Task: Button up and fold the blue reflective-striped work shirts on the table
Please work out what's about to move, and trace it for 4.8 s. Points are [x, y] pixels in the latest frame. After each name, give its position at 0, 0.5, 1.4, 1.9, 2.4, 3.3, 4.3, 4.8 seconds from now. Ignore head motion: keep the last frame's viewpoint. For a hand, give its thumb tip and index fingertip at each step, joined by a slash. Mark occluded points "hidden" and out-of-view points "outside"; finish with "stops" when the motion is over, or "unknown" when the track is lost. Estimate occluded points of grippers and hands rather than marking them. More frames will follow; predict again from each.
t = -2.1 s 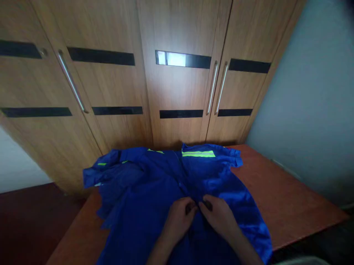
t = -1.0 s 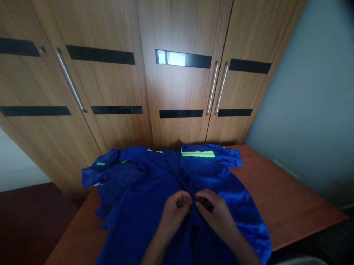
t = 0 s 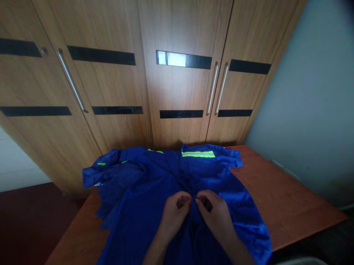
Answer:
left hand: [191, 202]/[193, 202] [193, 199]/[194, 203] [193, 203]/[193, 210] [177, 193]/[183, 192] [185, 184]/[186, 182] [187, 172]/[189, 169] [186, 178]/[188, 177] [185, 180]/[188, 179]
right hand: [200, 200]/[197, 202] [200, 202]/[193, 201] [197, 202]/[199, 207] [193, 179]/[193, 179] [197, 181]/[196, 181] [204, 176]/[204, 173] [193, 180]/[191, 177] [191, 185]/[188, 181]

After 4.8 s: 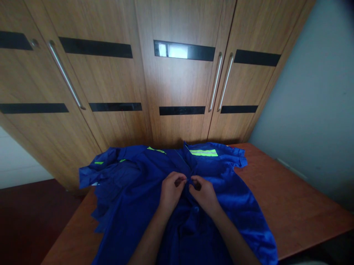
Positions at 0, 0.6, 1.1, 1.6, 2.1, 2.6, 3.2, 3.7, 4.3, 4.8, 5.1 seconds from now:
blue work shirt with reflective stripes: [189, 207] [188, 207] [188, 205] [188, 205] [188, 203] [189, 203] [188, 203] [188, 203] [188, 202] [188, 201] [188, 198]
left hand: [185, 181]/[188, 180] [185, 182]/[189, 182] [184, 178]/[184, 179] [183, 176]/[182, 178] [184, 175]/[183, 176] [187, 180]/[187, 180] [186, 182]/[188, 182] [189, 182]/[189, 182] [189, 182]/[189, 182] [190, 183]/[191, 186] [177, 167]/[175, 164]
right hand: [191, 186]/[188, 181] [191, 189]/[189, 185] [199, 184]/[196, 179] [199, 181]/[199, 178] [198, 181]/[198, 180] [196, 182]/[195, 178] [188, 193]/[186, 179] [193, 184]/[188, 179] [194, 176]/[192, 178] [193, 168]/[196, 174] [193, 166]/[192, 160]

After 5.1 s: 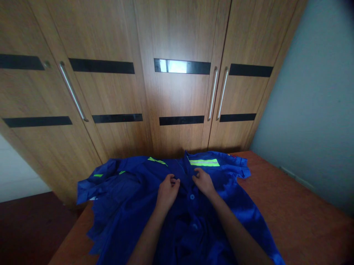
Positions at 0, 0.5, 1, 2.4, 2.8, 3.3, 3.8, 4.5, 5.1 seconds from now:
left hand: [178, 179]/[176, 176] [173, 164]/[175, 154] [193, 170]/[196, 164] [192, 180]/[193, 179] [190, 177]/[191, 176] [197, 178]/[194, 177] [198, 182]/[194, 180] [193, 181]/[193, 181] [196, 180]/[197, 179]
right hand: [194, 177]/[193, 171] [204, 178]/[201, 173] [203, 177]/[202, 173] [200, 188]/[195, 173] [203, 181]/[201, 178] [203, 178]/[201, 176] [200, 180]/[198, 178] [204, 177]/[203, 180] [204, 181]/[199, 178]

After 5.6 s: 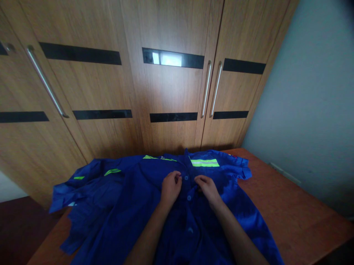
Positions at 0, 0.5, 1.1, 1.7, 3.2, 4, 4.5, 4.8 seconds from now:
blue work shirt with reflective stripes: [186, 213] [186, 214] [187, 214] [187, 215] [185, 214] [186, 204] stops
left hand: [181, 178]/[183, 176] [183, 181]/[185, 181] [185, 180]/[189, 179] [185, 181]/[189, 180] [183, 182]/[185, 184] [179, 159]/[178, 156] [187, 163]/[188, 156] [187, 166]/[185, 167]
right hand: [196, 178]/[193, 181] [194, 182]/[196, 185] [191, 180]/[191, 181] [187, 184]/[187, 179] [190, 181]/[192, 187] [189, 169]/[187, 166] [193, 165]/[192, 164] [192, 165]/[192, 164]

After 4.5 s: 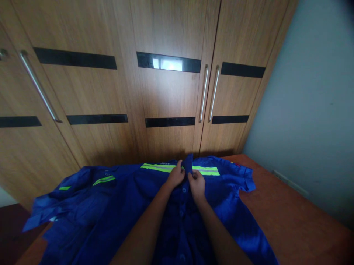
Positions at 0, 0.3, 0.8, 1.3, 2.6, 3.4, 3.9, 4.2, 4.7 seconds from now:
left hand: [183, 172]/[185, 164] [184, 175]/[182, 176] [180, 170]/[181, 171] [178, 175]/[180, 174] [180, 177]/[180, 176] [179, 178]/[180, 176] [176, 172]/[177, 174] [170, 171]/[172, 173] [177, 177]/[180, 176]
right hand: [190, 174]/[189, 173] [188, 174]/[189, 172] [186, 175]/[185, 173] [183, 176]/[182, 173] [182, 177]/[181, 176] [184, 176]/[183, 177] [182, 175]/[183, 179] [181, 189]/[180, 190] [180, 197]/[184, 203]

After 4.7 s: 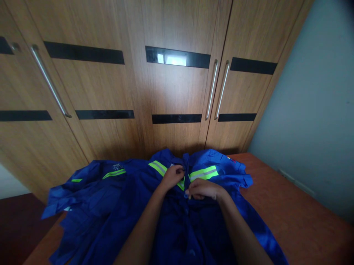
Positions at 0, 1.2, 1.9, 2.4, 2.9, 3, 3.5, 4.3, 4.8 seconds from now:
left hand: [183, 173]/[186, 172] [182, 164]/[182, 168] [189, 180]/[188, 184] [184, 162]/[184, 166] [186, 165]/[187, 169] [186, 166]/[188, 169] [187, 168]/[189, 172] stops
right hand: [187, 192]/[191, 198] [201, 173]/[197, 169] [196, 173]/[194, 170] [196, 171]/[191, 164] [191, 165]/[190, 164] [192, 165]/[190, 164] [192, 167]/[191, 167] [190, 169]/[190, 171] [192, 167]/[192, 170]

